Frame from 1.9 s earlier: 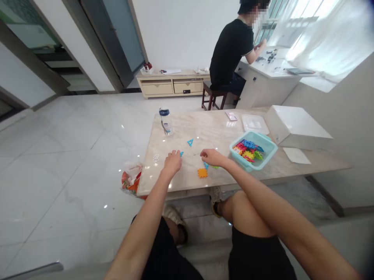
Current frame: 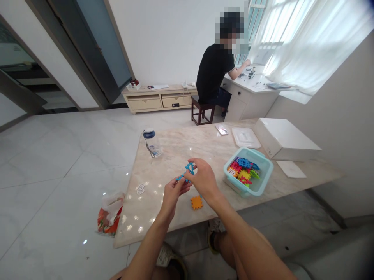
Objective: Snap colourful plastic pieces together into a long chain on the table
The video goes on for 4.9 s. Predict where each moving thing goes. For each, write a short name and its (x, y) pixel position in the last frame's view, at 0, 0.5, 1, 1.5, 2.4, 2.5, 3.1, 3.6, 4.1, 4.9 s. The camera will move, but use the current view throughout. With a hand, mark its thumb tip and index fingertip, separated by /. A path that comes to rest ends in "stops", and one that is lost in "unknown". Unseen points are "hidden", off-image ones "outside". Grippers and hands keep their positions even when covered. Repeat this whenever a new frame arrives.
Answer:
blue triangular plastic piece: (182, 178) (188, 179) (189, 182) (189, 181) (186, 180) (186, 181) (186, 180) (187, 175) (181, 177) (179, 177)
blue triangular plastic piece: (191, 168) (195, 172) (194, 176) (193, 176) (191, 177) (191, 177) (191, 177) (192, 175) (185, 176) (184, 177)
right hand: (188, 171)/(187, 161) (193, 176)/(192, 167) (190, 180)/(191, 171) (190, 181)/(190, 172) (188, 180)/(188, 173) (188, 180)/(189, 172) (187, 178)/(190, 172) (184, 174)/(191, 173) (186, 180)/(185, 172) (186, 181)/(184, 176)

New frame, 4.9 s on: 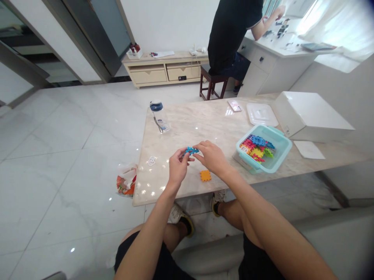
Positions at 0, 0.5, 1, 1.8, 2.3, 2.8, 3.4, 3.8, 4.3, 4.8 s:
blue triangular plastic piece: (188, 151) (186, 149) (186, 148) (190, 149) (188, 149) (208, 161) (203, 155) (200, 162) (204, 157) (206, 154)
blue triangular plastic piece: (193, 151) (192, 149) (192, 148) (196, 150) (193, 150) (215, 162) (208, 157) (203, 162) (206, 158) (209, 152)
blue triangular plastic piece: (209, 165) (209, 165) (208, 162) (201, 165) (207, 153) (231, 168) (217, 158) (208, 165) (210, 160) (215, 153)
left hand: (191, 152)/(190, 148) (189, 151)/(187, 146) (187, 150)/(185, 146) (189, 150)/(187, 149) (193, 151)/(190, 148) (204, 163)/(201, 158) (204, 153)/(204, 153) (200, 155)/(202, 162) (203, 154)/(202, 155) (203, 153)/(204, 149)
right hand: (194, 155)/(193, 150) (217, 153)/(214, 148) (210, 164)/(212, 160) (203, 166)/(201, 161) (211, 157)/(212, 153) (219, 165)/(216, 159) (215, 161)/(209, 155) (204, 165)/(199, 161) (207, 163)/(205, 158) (210, 157)/(207, 155)

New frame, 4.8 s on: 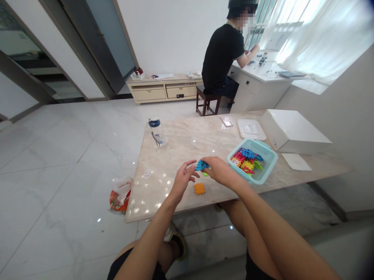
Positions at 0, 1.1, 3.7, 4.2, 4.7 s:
blue triangular plastic piece: (199, 166) (195, 163) (189, 159) (183, 158) (178, 157)
blue triangular plastic piece: (202, 165) (198, 166) (191, 162) (186, 161) (181, 159)
blue triangular plastic piece: (205, 166) (202, 166) (190, 161) (185, 160) (179, 159)
right hand: (203, 170)/(200, 168) (196, 171)/(193, 158) unknown

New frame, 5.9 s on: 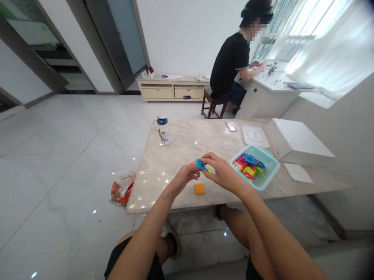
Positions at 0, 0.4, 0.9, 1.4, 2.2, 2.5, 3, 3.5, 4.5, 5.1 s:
blue triangular plastic piece: (199, 164) (194, 165) (193, 166) (195, 170) (195, 168) (193, 169) (188, 169) (189, 170) (195, 166) (199, 169)
blue triangular plastic piece: (201, 166) (197, 166) (195, 168) (198, 171) (198, 169) (197, 170) (193, 169) (195, 168) (198, 166) (201, 170)
blue triangular plastic piece: (203, 163) (198, 164) (199, 166) (201, 169) stops
left hand: (197, 163)/(202, 169) (191, 164)/(196, 171) (191, 165)/(195, 173) (193, 168)/(196, 176) (192, 166)/(199, 171) (191, 168)/(198, 172) (193, 172)/(200, 174) (197, 170)/(199, 177) (189, 160)/(200, 174) (197, 169)/(204, 174)
right hand: (204, 170)/(195, 162) (196, 169)/(191, 163) (195, 172)/(192, 165) (194, 177)/(192, 169) (195, 173)/(191, 167) (192, 174)/(189, 169) (195, 175)/(190, 165) (195, 175)/(192, 165) (200, 170)/(195, 164) (201, 174)/(196, 167)

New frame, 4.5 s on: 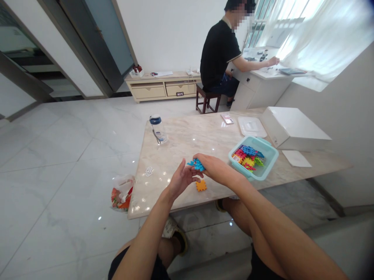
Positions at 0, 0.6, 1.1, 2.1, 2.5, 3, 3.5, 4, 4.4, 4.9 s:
left hand: (186, 160)/(199, 172) (195, 167)/(203, 171) (197, 172)/(203, 168) (195, 174)/(203, 174) (196, 172)/(201, 175) (195, 173)/(203, 174) (193, 172)/(201, 173) (191, 170)/(202, 168) (193, 171)/(203, 169) (195, 169)/(202, 167)
right hand: (199, 168)/(194, 162) (201, 172)/(195, 165) (197, 173)/(192, 163) (195, 173)/(193, 166) (194, 176)/(188, 163) (196, 174)/(189, 163) (196, 173)/(188, 162) (195, 170)/(190, 161) (196, 171)/(190, 161) (198, 167)/(190, 158)

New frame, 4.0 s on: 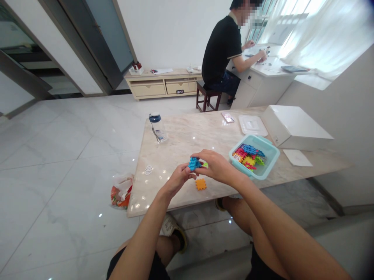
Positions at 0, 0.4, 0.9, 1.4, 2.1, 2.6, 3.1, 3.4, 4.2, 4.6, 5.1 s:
right hand: (195, 169)/(190, 160) (196, 170)/(189, 160) (198, 166)/(190, 157) (197, 166)/(193, 156) (199, 162)/(192, 154) (197, 165)/(189, 155) stops

